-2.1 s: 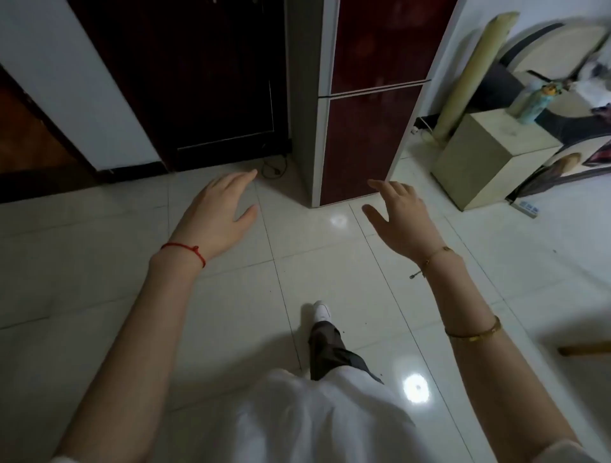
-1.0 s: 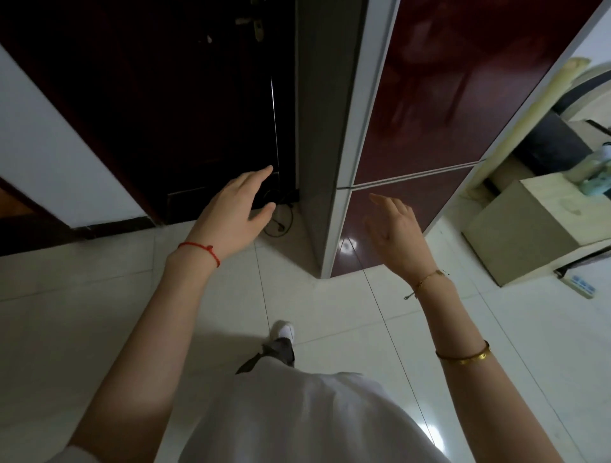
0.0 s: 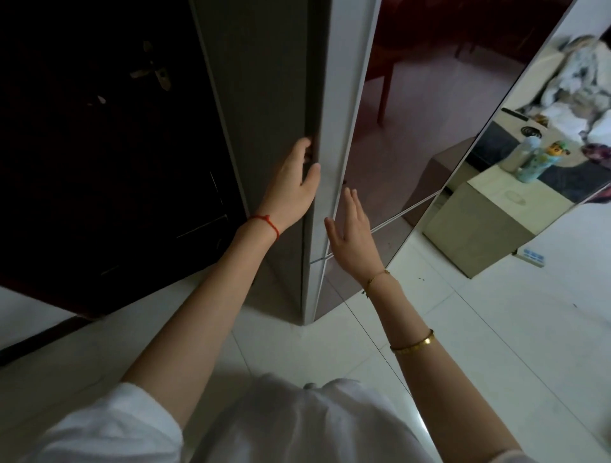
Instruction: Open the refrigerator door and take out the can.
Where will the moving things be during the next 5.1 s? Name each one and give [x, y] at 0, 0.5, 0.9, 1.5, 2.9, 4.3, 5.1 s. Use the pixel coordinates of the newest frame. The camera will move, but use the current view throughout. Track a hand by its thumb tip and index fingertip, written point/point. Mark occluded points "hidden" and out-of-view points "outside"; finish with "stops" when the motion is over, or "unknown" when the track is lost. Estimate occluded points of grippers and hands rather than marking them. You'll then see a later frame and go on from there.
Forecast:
dark red upper refrigerator door: [430, 110] [425, 119] [449, 146] [506, 179] [584, 156] [554, 84] [545, 67]
left hand: [317, 162]/[307, 135] [320, 171]/[325, 155] [384, 217]/[401, 207] [422, 230]/[438, 180] outside outside outside
right hand: [326, 215]/[347, 185] [325, 216]/[352, 193] [388, 246]/[418, 234] [483, 292]/[498, 275] outside outside outside

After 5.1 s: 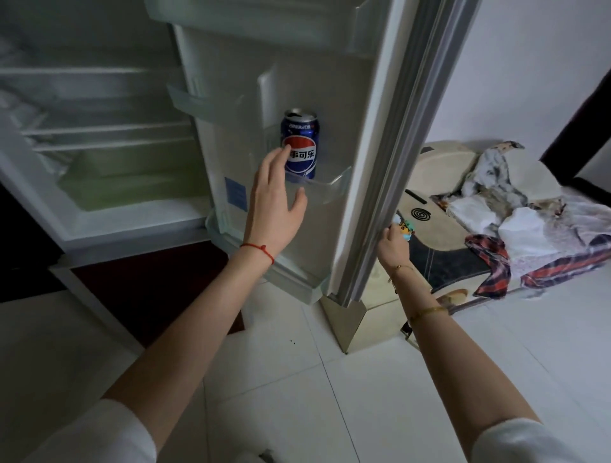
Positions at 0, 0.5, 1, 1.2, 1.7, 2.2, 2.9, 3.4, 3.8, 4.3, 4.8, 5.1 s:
dark red upper refrigerator door: [305, 143] [304, 129] [304, 130] [305, 136] [297, 154] [278, 183] [139, 260] outside outside outside outside outside
blue Pepsi can: [300, 146] [296, 153] [286, 132] [279, 135] [244, 157] [207, 202] [138, 275] [68, 307] [4, 306] outside outside [26, 247]
left hand: [301, 187]/[285, 147] [318, 146]/[284, 127] [312, 128]/[285, 109] [307, 133]/[280, 111] [267, 171]/[240, 144] [205, 244]/[173, 211] outside outside outside outside outside outside
right hand: [386, 230]/[383, 225] [386, 229]/[384, 221] [384, 230]/[386, 219] [382, 234]/[381, 224] [369, 251]/[364, 255] [326, 287]/[322, 288] [189, 331]/[207, 311] [57, 335]/[83, 312] outside outside outside outside

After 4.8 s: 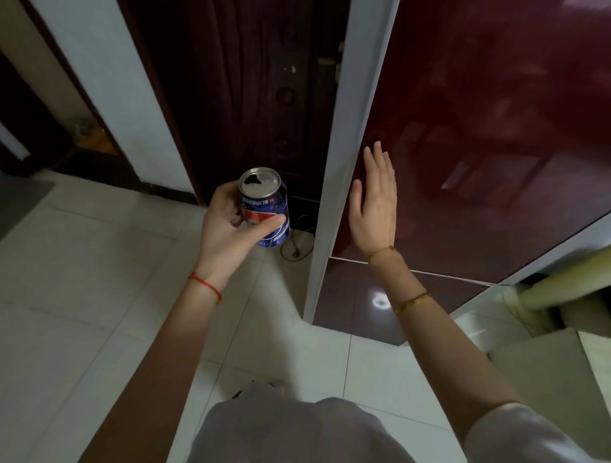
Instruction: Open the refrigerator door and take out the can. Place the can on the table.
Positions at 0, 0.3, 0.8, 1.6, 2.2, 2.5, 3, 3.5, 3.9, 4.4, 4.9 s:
dark red upper refrigerator door: [477, 134] [461, 120] [457, 154] [457, 154] [457, 154] hidden hidden hidden hidden hidden hidden
blue Pepsi can: [264, 207] [266, 178] [311, 195] [443, 385] outside hidden hidden hidden hidden hidden hidden
left hand: [281, 222]/[253, 188] [279, 196]/[261, 158] [316, 216]/[313, 175] [426, 411]/[464, 362] outside unknown
right hand: [362, 180]/[371, 151] [360, 167]/[369, 139] [364, 211]/[358, 204] [446, 438]/[416, 402] outside unknown

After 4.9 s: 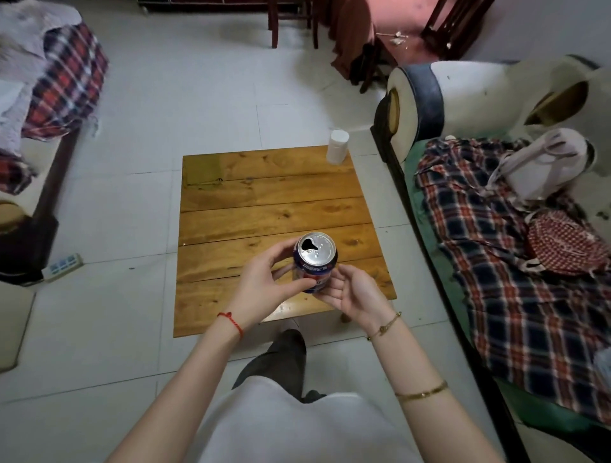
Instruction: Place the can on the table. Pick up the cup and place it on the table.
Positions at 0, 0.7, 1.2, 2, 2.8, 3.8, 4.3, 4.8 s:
blue Pepsi can: [314, 262] [325, 182] [323, 194] [319, 226] [320, 234] [320, 234] [320, 234] hidden
left hand: [312, 284]/[306, 240] [329, 194]/[318, 165] [330, 202]/[315, 186] [325, 235]/[312, 221] [315, 243]/[302, 224] [223, 296]/[210, 277] outside outside
right hand: [336, 269]/[316, 276] [342, 199]/[332, 199] [339, 207]/[329, 208] [329, 236]/[327, 231] [335, 240]/[337, 227] [296, 247]/[289, 224] [121, 341]/[111, 313] outside

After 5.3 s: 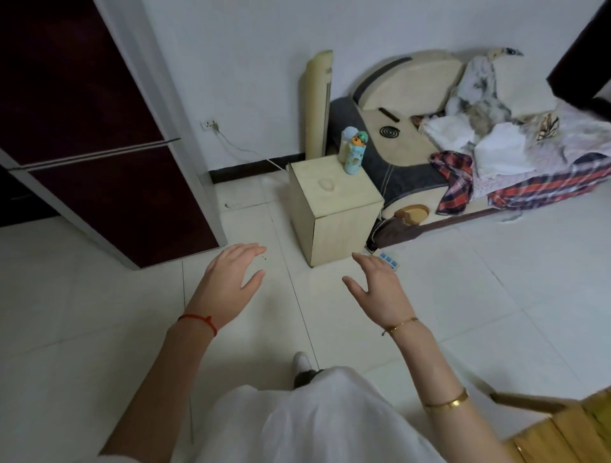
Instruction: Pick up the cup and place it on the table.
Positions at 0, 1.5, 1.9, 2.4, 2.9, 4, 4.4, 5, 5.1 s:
clear plastic cup: [327, 184] [327, 184] [327, 184] [327, 184] [328, 187] [335, 155] [333, 161] [309, 240] [300, 264]
left hand: [259, 271]/[262, 249] [278, 107]/[287, 100] [304, 117]/[313, 111] [312, 153]/[321, 148] [322, 182]/[331, 173] [328, 141]/[340, 134] [323, 143]/[342, 139] [285, 209]/[314, 214] [274, 233]/[302, 238]
right hand: [346, 276]/[355, 254] [317, 136]/[330, 137] [337, 142]/[348, 146] [344, 170]/[345, 174] [336, 191]/[336, 192] [336, 157]/[334, 158] [331, 162]/[330, 159] [292, 243]/[296, 239] [280, 269]/[286, 262]

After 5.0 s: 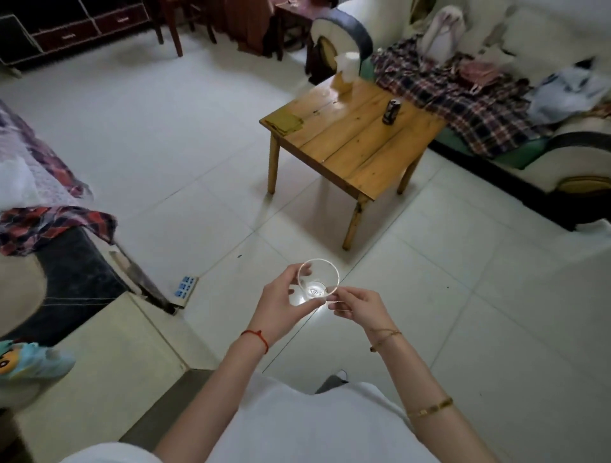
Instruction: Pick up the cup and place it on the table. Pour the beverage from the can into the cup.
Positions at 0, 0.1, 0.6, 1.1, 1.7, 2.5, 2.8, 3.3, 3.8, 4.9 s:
blue Pepsi can: [391, 112] [391, 112] [391, 112] [391, 112] [391, 112] [391, 112] [391, 112] [391, 112] [391, 112] [422, 26]
clear plastic cup: [318, 281] [354, 271] [450, 227] [484, 153] [487, 100] [473, 64] [452, 66] [423, 62] [399, 88] [412, 47]
left hand: [328, 298]/[314, 265] [367, 288]/[354, 258] [460, 240]/[454, 213] [495, 160]/[487, 139] [501, 102]/[488, 89] [501, 51]/[470, 55] [477, 54]/[449, 57] [434, 64]/[414, 61] [409, 88]/[390, 88] [422, 49]/[404, 47]
right hand: [337, 291]/[327, 293] [372, 284]/[361, 284] [463, 244]/[455, 242] [493, 170]/[485, 168] [495, 114]/[487, 114] [477, 72]/[469, 78] [456, 74]/[449, 80] [427, 80]/[424, 84] [403, 108]/[399, 101] [427, 29]/[420, 18]

